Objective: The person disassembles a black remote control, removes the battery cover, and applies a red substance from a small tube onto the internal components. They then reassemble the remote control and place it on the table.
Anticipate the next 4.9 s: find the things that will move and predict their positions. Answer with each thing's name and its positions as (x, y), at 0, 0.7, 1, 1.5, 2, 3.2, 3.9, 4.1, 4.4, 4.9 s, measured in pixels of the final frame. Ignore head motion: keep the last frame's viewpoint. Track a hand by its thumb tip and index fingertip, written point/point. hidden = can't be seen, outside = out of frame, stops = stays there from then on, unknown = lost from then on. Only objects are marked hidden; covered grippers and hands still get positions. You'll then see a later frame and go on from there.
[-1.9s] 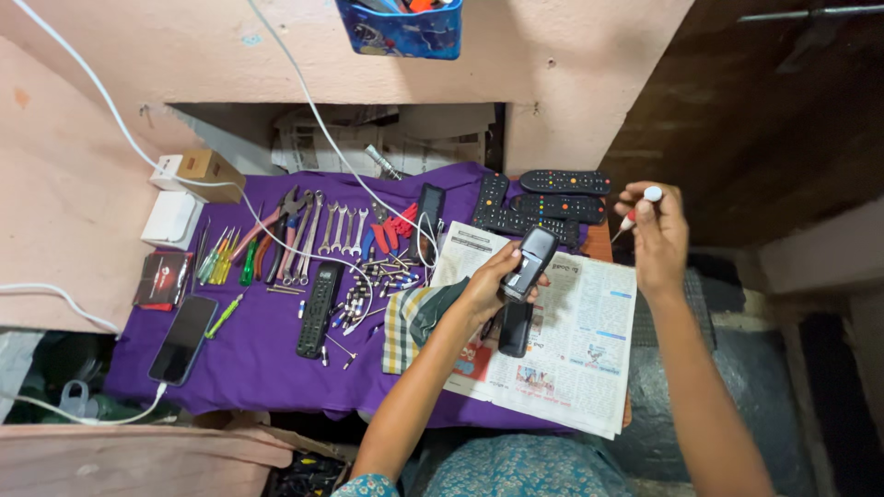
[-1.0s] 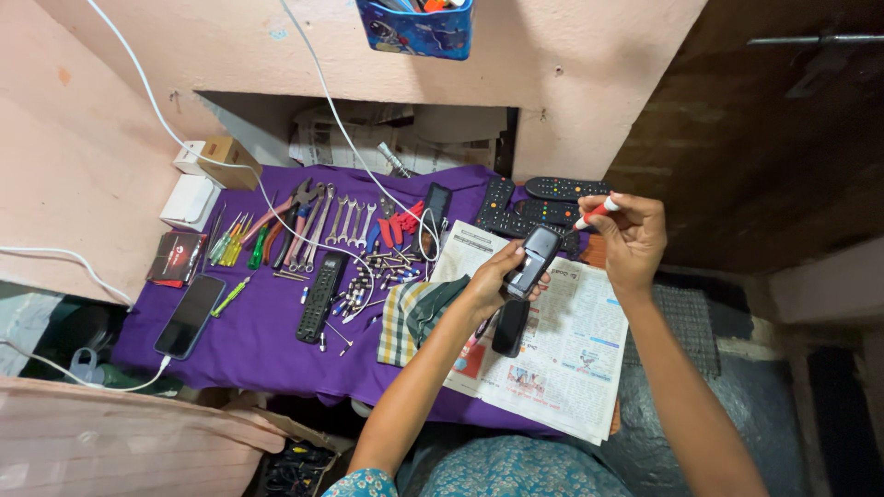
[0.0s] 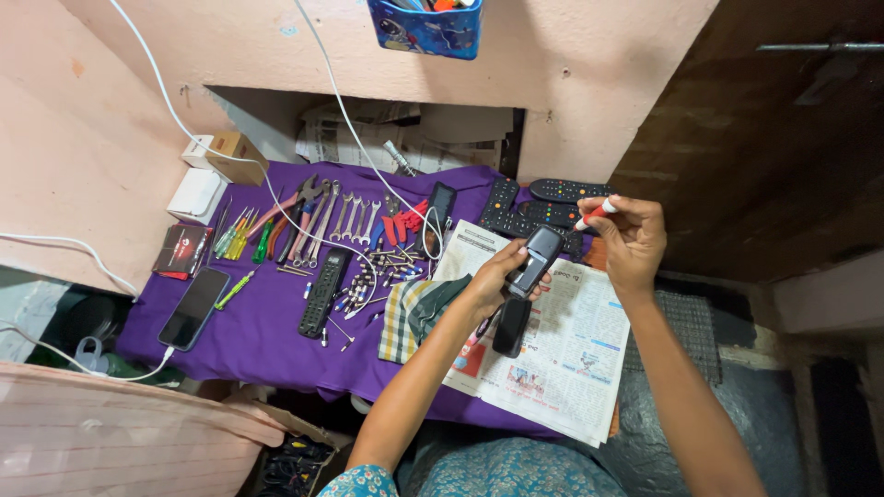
small red and white screwdriver: (593, 215) (586, 219) (583, 218) (580, 218) (578, 220) (585, 220) (581, 214) (580, 217) (579, 216) (572, 218)
left hand: (523, 247)/(540, 246) (550, 286)/(529, 240) (534, 275)/(523, 232) stops
right hand: (592, 217)/(613, 202) (583, 221)/(602, 207) (580, 222)/(598, 208) (577, 222)/(594, 209) (575, 222)/(591, 208) (568, 226)/(602, 209) (580, 219)/(593, 197) (572, 221)/(594, 208) (578, 216)/(595, 205) (561, 222)/(583, 208)

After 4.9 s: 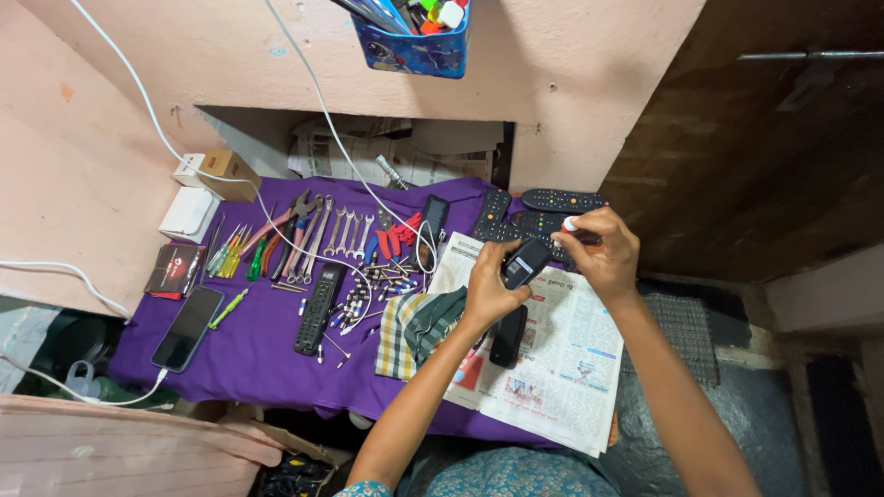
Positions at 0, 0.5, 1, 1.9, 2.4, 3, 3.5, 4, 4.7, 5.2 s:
black handset body with open battery compartment: (526, 264) (524, 262) (526, 262) (531, 268) (532, 270) (534, 274) (534, 268) (542, 264) stops
small red and white screwdriver: (565, 231) (573, 233) (568, 230) (575, 231) (580, 235) (578, 239) (579, 233) (601, 228) (597, 236) (603, 234)
left hand: (524, 286)/(517, 244) (523, 284)/(514, 242) (526, 286)/(517, 244) (532, 292)/(522, 247) (533, 294)/(522, 251) (536, 297)/(524, 255) (537, 291)/(525, 249) (541, 287)/(533, 246) stops
right hand: (554, 235)/(575, 220) (572, 235)/(591, 224) (573, 232)/(583, 220) (566, 235)/(587, 217) (575, 239)/(592, 221) (566, 245)/(582, 219) (576, 237)/(589, 217) (584, 230)/(614, 211) (579, 237)/(615, 220) (602, 230)/(622, 212)

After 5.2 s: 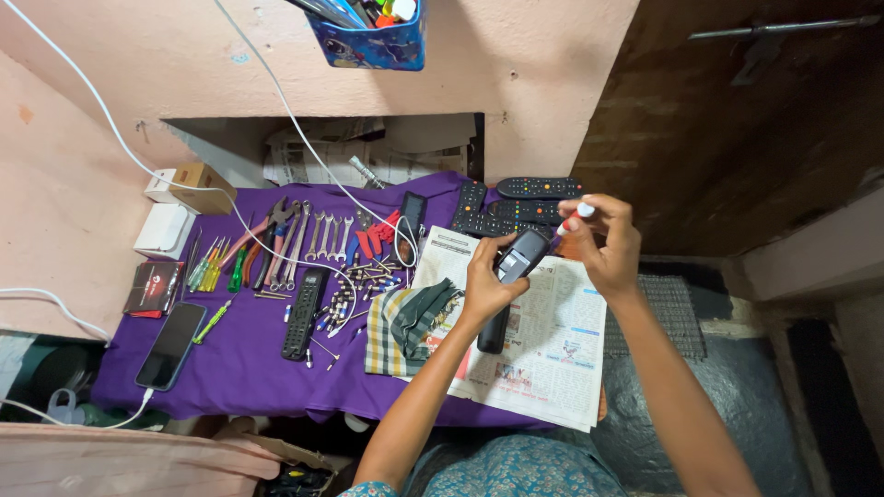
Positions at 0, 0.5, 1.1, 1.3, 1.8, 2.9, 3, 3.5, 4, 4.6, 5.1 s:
black handset body with open battery compartment: (521, 257) (518, 255) (520, 254) (519, 255) (518, 255) (515, 255) (515, 255) (502, 256) (536, 290) (561, 292) (568, 283)
small red and white screwdriver: (572, 222) (589, 214) (570, 222) (564, 222) (562, 224) (553, 218) (553, 218) (586, 229) (563, 289) (585, 298) (584, 286)
black back cover: (493, 327) (493, 327) (493, 327) (493, 327) (493, 327) (493, 327) (493, 327) (493, 327) (493, 327) (513, 318) (557, 286)
left hand: (523, 279)/(514, 238) (521, 278)/(513, 237) (521, 276)/(512, 236) (519, 276)/(511, 235) (518, 276)/(509, 235) (520, 279)/(506, 236) (519, 280)/(507, 238) (515, 276)/(494, 239) (502, 305)/(484, 296) (510, 336)/(504, 333) (533, 289)/(533, 290)
right hand: (570, 218)/(588, 200) (587, 217)/(613, 201) (567, 224)/(588, 210) (560, 224)/(578, 213) (537, 223)/(576, 212) (547, 218)/(555, 198) (540, 223)/(557, 201) (575, 229)/(575, 215) (550, 273)/(554, 284) (574, 273)/(571, 279) (578, 262)/(578, 274)

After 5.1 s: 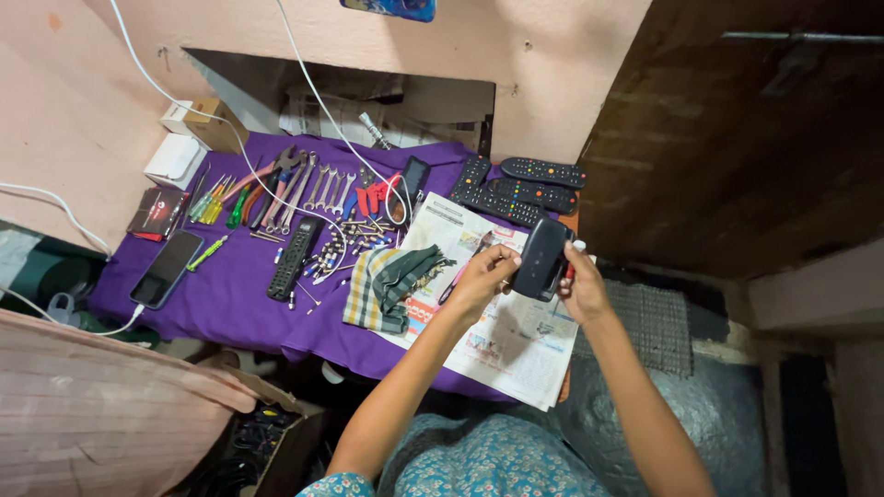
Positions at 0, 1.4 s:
black handset body with open battery compartment: (555, 262) (485, 295)
small red and white screwdriver: (570, 268) (494, 313)
black back cover: (539, 258) (465, 291)
left hand: (518, 261)/(518, 263) (467, 311)/(462, 286)
right hand: (569, 243)/(567, 255) (486, 280)/(472, 280)

